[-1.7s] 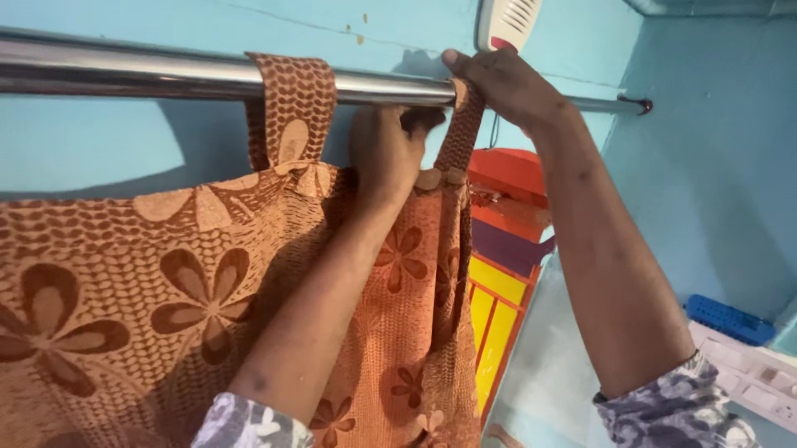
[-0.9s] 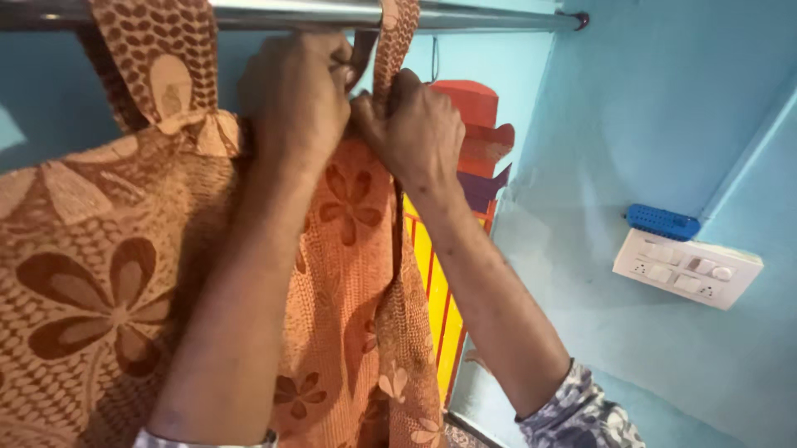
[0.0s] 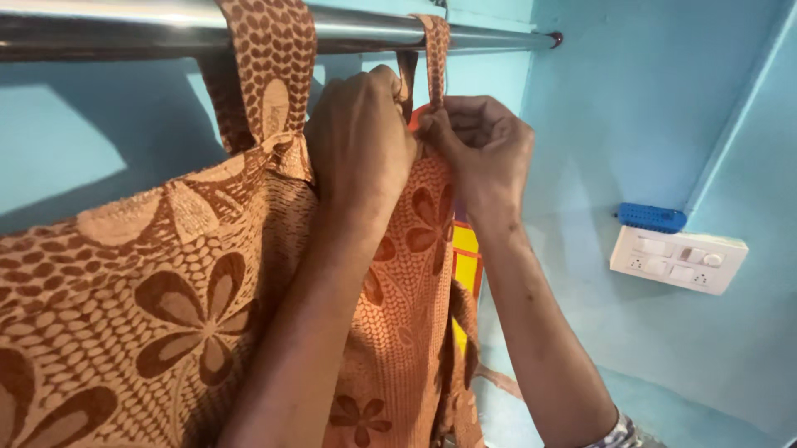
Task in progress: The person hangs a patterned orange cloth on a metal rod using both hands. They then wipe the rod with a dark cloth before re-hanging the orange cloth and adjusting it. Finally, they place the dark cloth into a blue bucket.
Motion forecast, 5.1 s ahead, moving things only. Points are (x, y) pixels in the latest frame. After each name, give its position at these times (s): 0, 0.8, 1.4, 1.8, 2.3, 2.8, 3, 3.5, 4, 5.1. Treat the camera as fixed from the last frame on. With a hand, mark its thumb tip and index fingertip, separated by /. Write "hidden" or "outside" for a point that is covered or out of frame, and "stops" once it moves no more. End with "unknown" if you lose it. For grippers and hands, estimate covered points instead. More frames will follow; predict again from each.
orange floral curtain: (230, 292) (235, 293) (212, 304) (228, 302) (221, 311) (207, 318) (205, 315) (220, 316) (263, 317) (244, 275)
left hand: (392, 120)/(381, 90) (403, 118)/(398, 98) (400, 125)/(395, 102) (393, 108)/(390, 107) (389, 119)/(391, 94) (389, 121)/(398, 96) (396, 120)/(385, 106) (371, 126)/(360, 121) (189, 127)/(132, 116) (468, 86)/(440, 79)
right hand: (429, 117)/(437, 105) (416, 120)/(439, 106) (432, 121)/(467, 126) (430, 122)/(465, 135) (420, 113)/(454, 118) (407, 106)/(419, 88) (406, 116)/(424, 94) (422, 331)/(446, 305) (488, 220)/(482, 221) (473, 49)/outside

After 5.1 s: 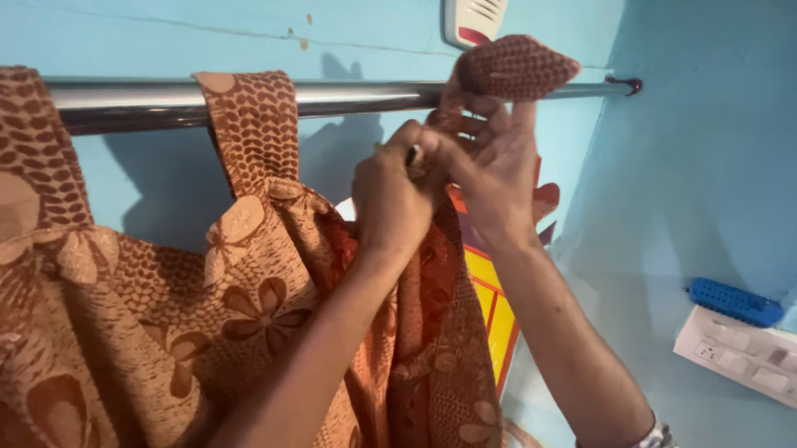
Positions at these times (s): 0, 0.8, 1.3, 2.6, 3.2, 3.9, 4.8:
orange floral curtain: (255, 292) (244, 300) (251, 315) (259, 402) (340, 285) (329, 291) (329, 291)
left hand: (458, 150)/(435, 141) (415, 133)/(384, 62) (411, 133)/(397, 116) (287, 277)/(235, 227) (264, 355)/(269, 328) (177, 392)/(183, 354) (227, 376)/(239, 347)
right hand: (455, 121)/(491, 73) (438, 61)/(442, 90) (432, 171)/(462, 138) (277, 347)/(263, 334) (304, 359)/(282, 357) (235, 352)/(238, 340) (349, 334)/(338, 333)

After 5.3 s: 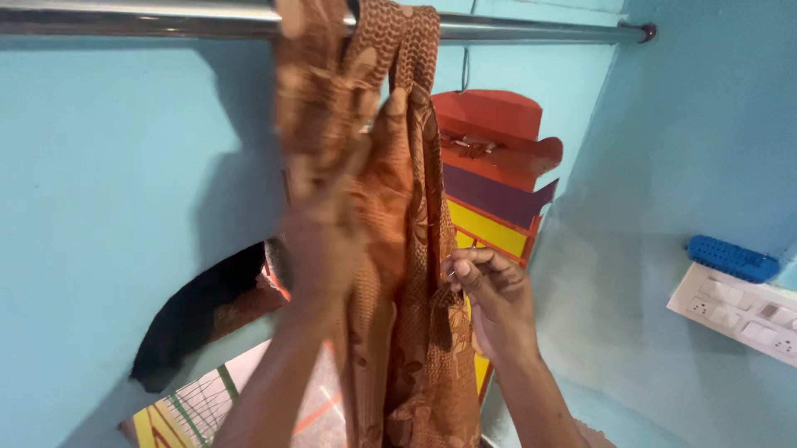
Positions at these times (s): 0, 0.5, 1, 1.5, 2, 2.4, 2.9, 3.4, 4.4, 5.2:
orange floral curtain: (380, 236) (299, 265) (214, 295) (290, 300) (284, 284) (268, 262) (262, 277) (256, 281) (254, 279) (249, 285)
small metal safety pin: (452, 273) (453, 264) (473, 292) (537, 275) (547, 114) outside (484, 32) (435, 107) hidden hidden
right hand: (461, 267)/(459, 259) (460, 268)/(458, 266) (488, 296)/(486, 294) (553, 283)/(556, 277) (615, 130)/(613, 137) outside (488, 18)/(481, 27) (439, 113)/(445, 114) (469, 111)/(470, 95) (451, 99)/(433, 82)

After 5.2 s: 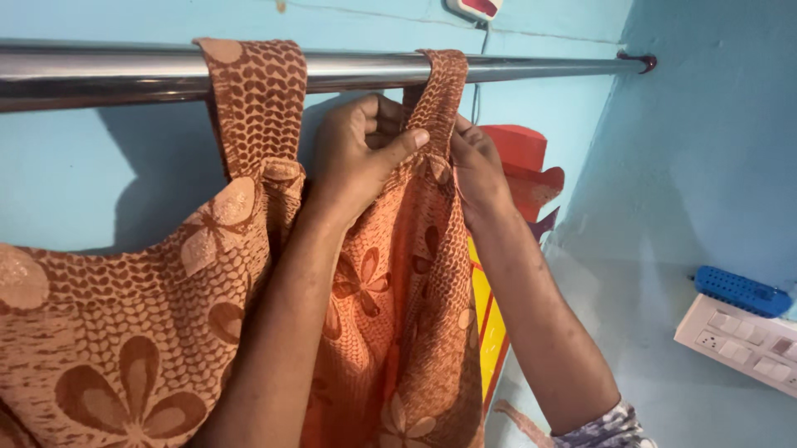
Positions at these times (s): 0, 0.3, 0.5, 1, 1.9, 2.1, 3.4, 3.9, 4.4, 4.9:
orange floral curtain: (243, 305) (243, 305) (243, 304) (245, 305) (322, 320) (322, 323) (325, 319) (304, 307) (245, 289) (257, 270)
left hand: (423, 137)/(409, 123) (417, 140)/(410, 128) (417, 138)/(408, 125) (420, 141)/(413, 132) (399, 115)/(395, 100) (405, 138)/(407, 118) (408, 103)/(411, 106) (350, 92)/(351, 112) (408, 218)/(427, 193) (410, 150)/(412, 142)
right hand: (439, 124)/(422, 108) (442, 120)/(428, 108) (440, 119)/(427, 111) (435, 116)/(429, 98) (438, 139)/(433, 119) (434, 148)/(435, 129) (463, 154)/(478, 144) (440, 308)/(426, 275) (493, 251)/(480, 245) (556, 26)/(548, 21)

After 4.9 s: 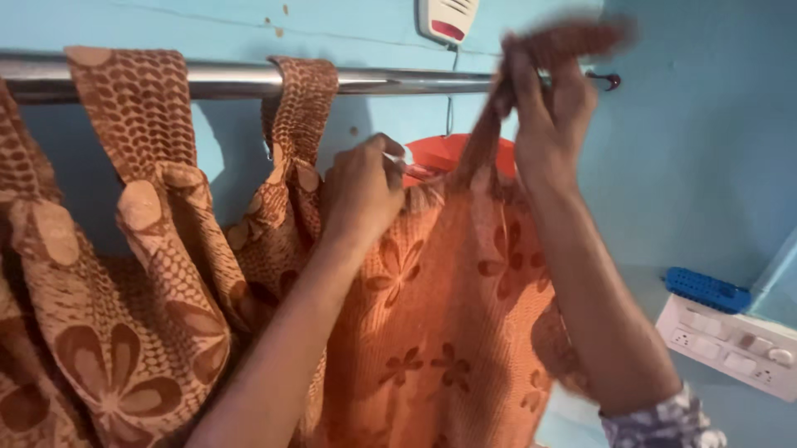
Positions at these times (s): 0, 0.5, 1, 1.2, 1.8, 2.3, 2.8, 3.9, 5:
orange floral curtain: (255, 280) (230, 291) (249, 297) (237, 303) (243, 314) (239, 319) (238, 313) (231, 325) (286, 328)
left hand: (395, 169)/(396, 161) (397, 139)/(379, 93) (407, 110)/(399, 105) (410, 122)/(394, 103) (413, 135)/(399, 118) (398, 147)/(388, 139) (388, 147)/(387, 144) (390, 149)/(390, 144) (291, 159)/(289, 145)
right hand: (514, 59)/(508, 55) (398, 48)/(419, 87) (425, 72)/(457, 74) (413, 145)/(440, 137) (412, 175)/(431, 159) (410, 158)/(424, 147) (404, 156)/(420, 147) (397, 148)/(396, 133) (431, 251)/(437, 219)

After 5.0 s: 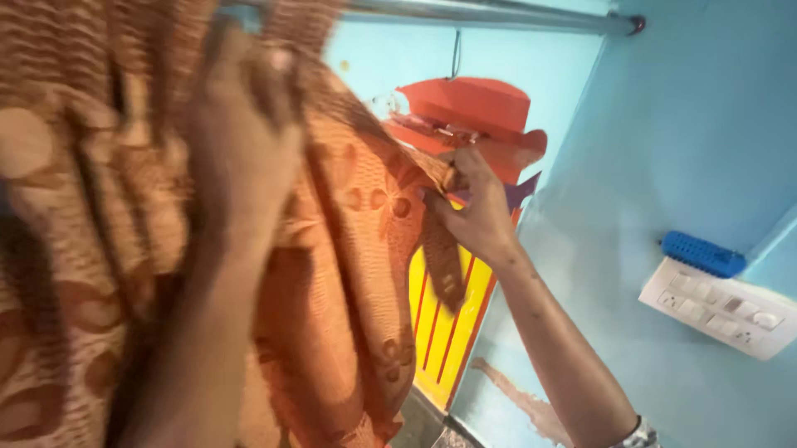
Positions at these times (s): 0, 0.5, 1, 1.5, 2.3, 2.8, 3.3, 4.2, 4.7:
orange floral curtain: (274, 261) (179, 234) (200, 231) (196, 223) (203, 222) (205, 223) (200, 230) (195, 220) (195, 203)
left hand: (279, 73)/(277, 55) (337, 71)/(319, 21) (389, 93)/(401, 73) (398, 21)/outside (399, 35)/(393, 32) (398, 33)/(400, 22) (401, 55)/(404, 37) (411, 45)/(412, 26) (413, 67)/(408, 32)
right hand: (428, 192)/(437, 157) (551, 130)/(557, 120) outside outside (414, 28)/(470, 6) (430, 52)/(462, 28) (426, 52)/(460, 37) (418, 45)/(440, 32) (407, 57)/(440, 39)

